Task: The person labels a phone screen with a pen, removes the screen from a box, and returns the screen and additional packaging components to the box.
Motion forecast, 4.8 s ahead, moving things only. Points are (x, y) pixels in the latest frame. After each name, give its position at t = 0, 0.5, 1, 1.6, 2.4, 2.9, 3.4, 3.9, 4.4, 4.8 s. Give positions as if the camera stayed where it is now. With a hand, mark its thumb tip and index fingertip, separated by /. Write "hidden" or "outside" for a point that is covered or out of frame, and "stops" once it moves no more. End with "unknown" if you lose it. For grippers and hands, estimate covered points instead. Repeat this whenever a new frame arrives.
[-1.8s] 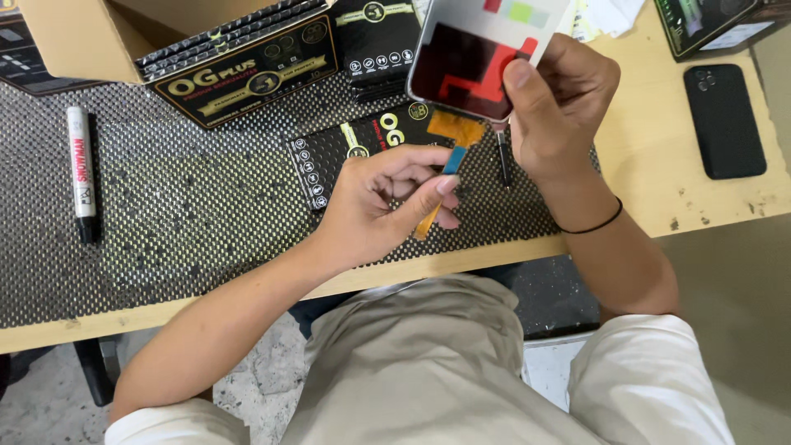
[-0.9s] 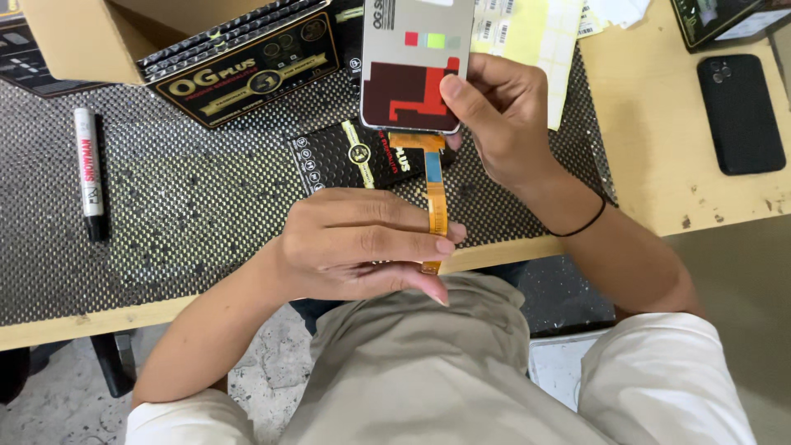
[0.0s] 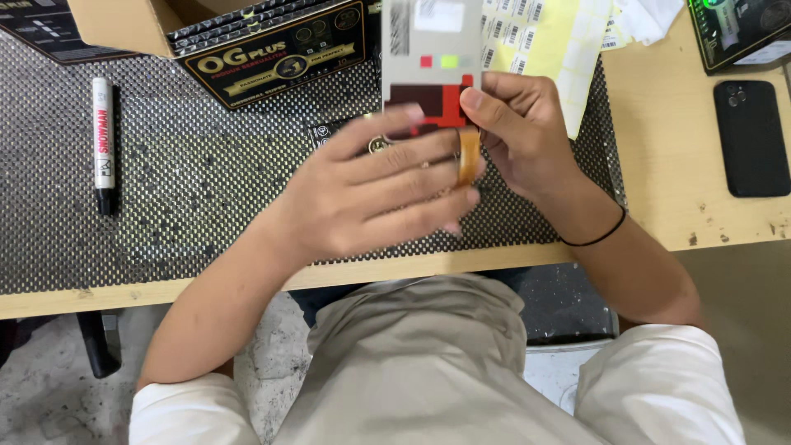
phone screen with orange flex cable: (431, 52) (445, 150) (446, 37) (367, 44) (388, 58) (397, 62) (386, 57) (435, 84) (443, 93) (441, 91)
small barcode sticker: hidden hidden hidden hidden (517, 49) (523, 44) (539, 6) (457, 75) (448, 78) (451, 69)
left hand: (468, 221)/(474, 192) (435, 162)/(436, 148) (427, 158)/(438, 87) (364, 63)/(368, 39) (386, 77)/(388, 50) (395, 83)/(395, 60) (404, 94)/(383, 49) (440, 148)/(426, 97) (456, 153)/(432, 118) (451, 151)/(435, 101)
right hand: (465, 97)/(445, 104) (447, 123)/(430, 167) (464, 101)/(456, 107) (527, 43)/(523, 24) (502, 52)/(513, 42) (514, 41)/(525, 36) (527, 23)/(541, 27) (465, 74)/(487, 68) (468, 67)/(500, 21) (453, 90)/(464, 39)

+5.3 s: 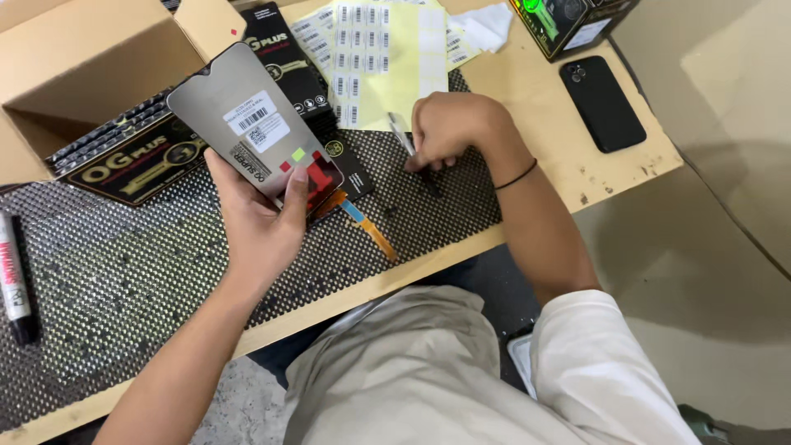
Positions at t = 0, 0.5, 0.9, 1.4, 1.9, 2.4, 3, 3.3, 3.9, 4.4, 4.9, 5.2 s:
phone screen with orange flex cable: (257, 127) (280, 168) (305, 174) (301, 184) (300, 182) (300, 183) (295, 185) (296, 183) (298, 177) (304, 167) (390, 77) (380, 52)
black OG Plus sleeve: (340, 173) (340, 173) (340, 173) (340, 173) (340, 173) (340, 173) (340, 173) (340, 173) (340, 173) (340, 173) (298, 191) (299, 180)
clear and black pen: (413, 153) (392, 108) (387, 155) (390, 157) (381, 163) (375, 170) (368, 174) (362, 178) (390, 154) (328, 162) stops
small barcode sticker: (250, 114) (274, 150) (297, 161) (293, 169) (293, 169) (293, 170) (288, 172) (290, 170) (290, 159) (301, 139) (399, 48) (401, 27)
left hand: (300, 173)/(240, 129) (319, 168)/(288, 146) (325, 173)/(313, 146) (323, 176)/(328, 165) (323, 174)/(327, 165) (325, 173)/(330, 166) (319, 176)/(326, 172) (320, 174)/(327, 171) (317, 173)/(286, 152) (317, 172)/(282, 148) (354, 206)/(305, 150) (334, 202)/(293, 146)
right hand: (409, 171)/(429, 167) (363, 113)/(372, 104) (319, 157)/(345, 149) (319, 143)/(356, 158) (313, 145)/(352, 160) (310, 144)/(350, 167) (312, 140)/(348, 163) (310, 142)/(349, 169) (336, 119)/(361, 147) (344, 101)/(340, 66) (409, 23)/(405, 3) (424, 14)/outside

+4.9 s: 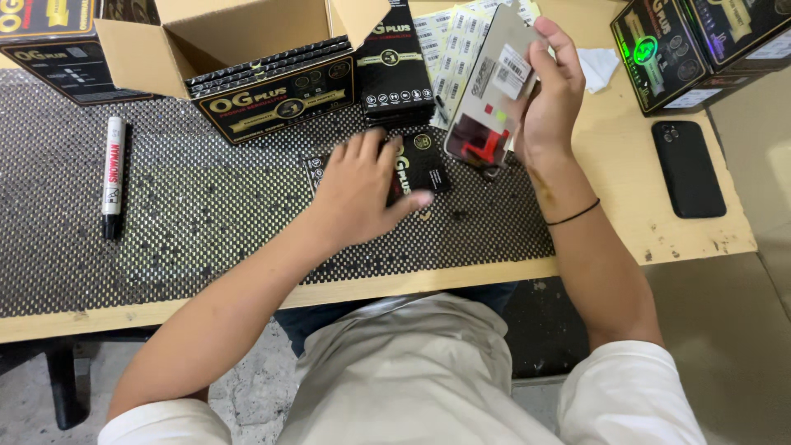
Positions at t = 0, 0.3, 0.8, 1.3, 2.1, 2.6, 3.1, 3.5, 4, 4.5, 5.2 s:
phone screen with orange flex cable: (497, 89) (494, 63) (501, 56) (418, 78) hidden hidden hidden hidden hidden hidden hidden
black OG Plus sleeve: (381, 171) (386, 161) (368, 141) (356, 136) (233, 16) (277, 54) (263, 53) stops
black OG Plus sleeve: (389, 57) (389, 57) (389, 57) (389, 57) (389, 57) (431, 60) (358, 99) (399, 126) (398, 142) (396, 168) (369, 181)
small barcode sticker: (515, 64) (523, 46) (535, 39) hidden hidden hidden hidden hidden hidden hidden hidden
black phone screen: hidden hidden hidden hidden hidden hidden hidden hidden hidden (509, 87) (441, 112)
clear printed protective film: hidden hidden hidden hidden hidden hidden hidden hidden hidden (509, 87) (442, 111)
left hand: (433, 198)/(397, 135) (412, 190)/(393, 128) (408, 172)/(373, 88) (420, 158)/(364, 85) (213, 51)/(231, 1) (292, 55)/(275, 22) (426, 197)/(335, 65) (412, 168)/(388, 71) (394, 187)/(409, 94) (429, 196)/(418, 124) (433, 183)/(433, 150)
right hand: (535, 44)/(535, 25) (551, 39)/(559, 20) (568, 43)/(582, 20) (432, 111)/(430, 101) (415, 117)/(415, 74) (459, 89)/(473, 55) (394, 191)/(394, 146) (503, 100)/(464, 94) (437, 130)/(437, 130) (594, 23)/(579, 37) (494, 56)/(495, 53)

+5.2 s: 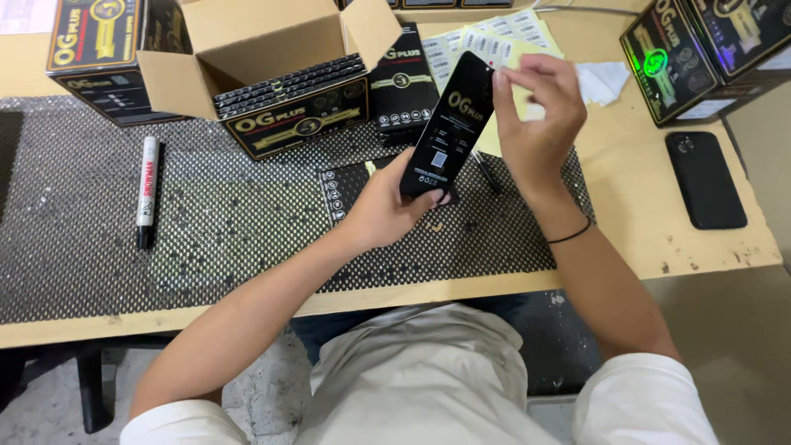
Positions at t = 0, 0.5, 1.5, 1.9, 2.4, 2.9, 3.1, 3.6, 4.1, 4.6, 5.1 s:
black phone screen: (450, 127) (358, 57) (410, 57) (405, 53) (399, 54) (421, 67) (417, 64) (401, 61) (396, 65) (394, 68) (434, 155)
clear printed protective film: (451, 126) (403, 129) (491, 165) (485, 160) (481, 152) (472, 156) (471, 156) (467, 149) (467, 146) (453, 98) (452, 130)
left hand: (443, 195)/(443, 163) (386, 131)/(347, 90) (411, 172)/(385, 118) (413, 173)/(385, 115) (410, 167)/(383, 120) (421, 172)/(392, 111) (418, 170)/(390, 113) (413, 159)/(379, 103) (409, 159)/(374, 102) (396, 138)/(390, 99) (396, 155)/(404, 162)
right hand: (500, 74)/(501, 71) (473, 156)/(470, 155) (607, 120)/(572, 128) (595, 125)/(564, 130) (588, 124)/(560, 129) (558, 144)/(554, 131) (558, 144)/(555, 131) (558, 138)/(551, 127) (551, 137)/(548, 124) (538, 77)/(539, 86) (511, 87)/(507, 93)

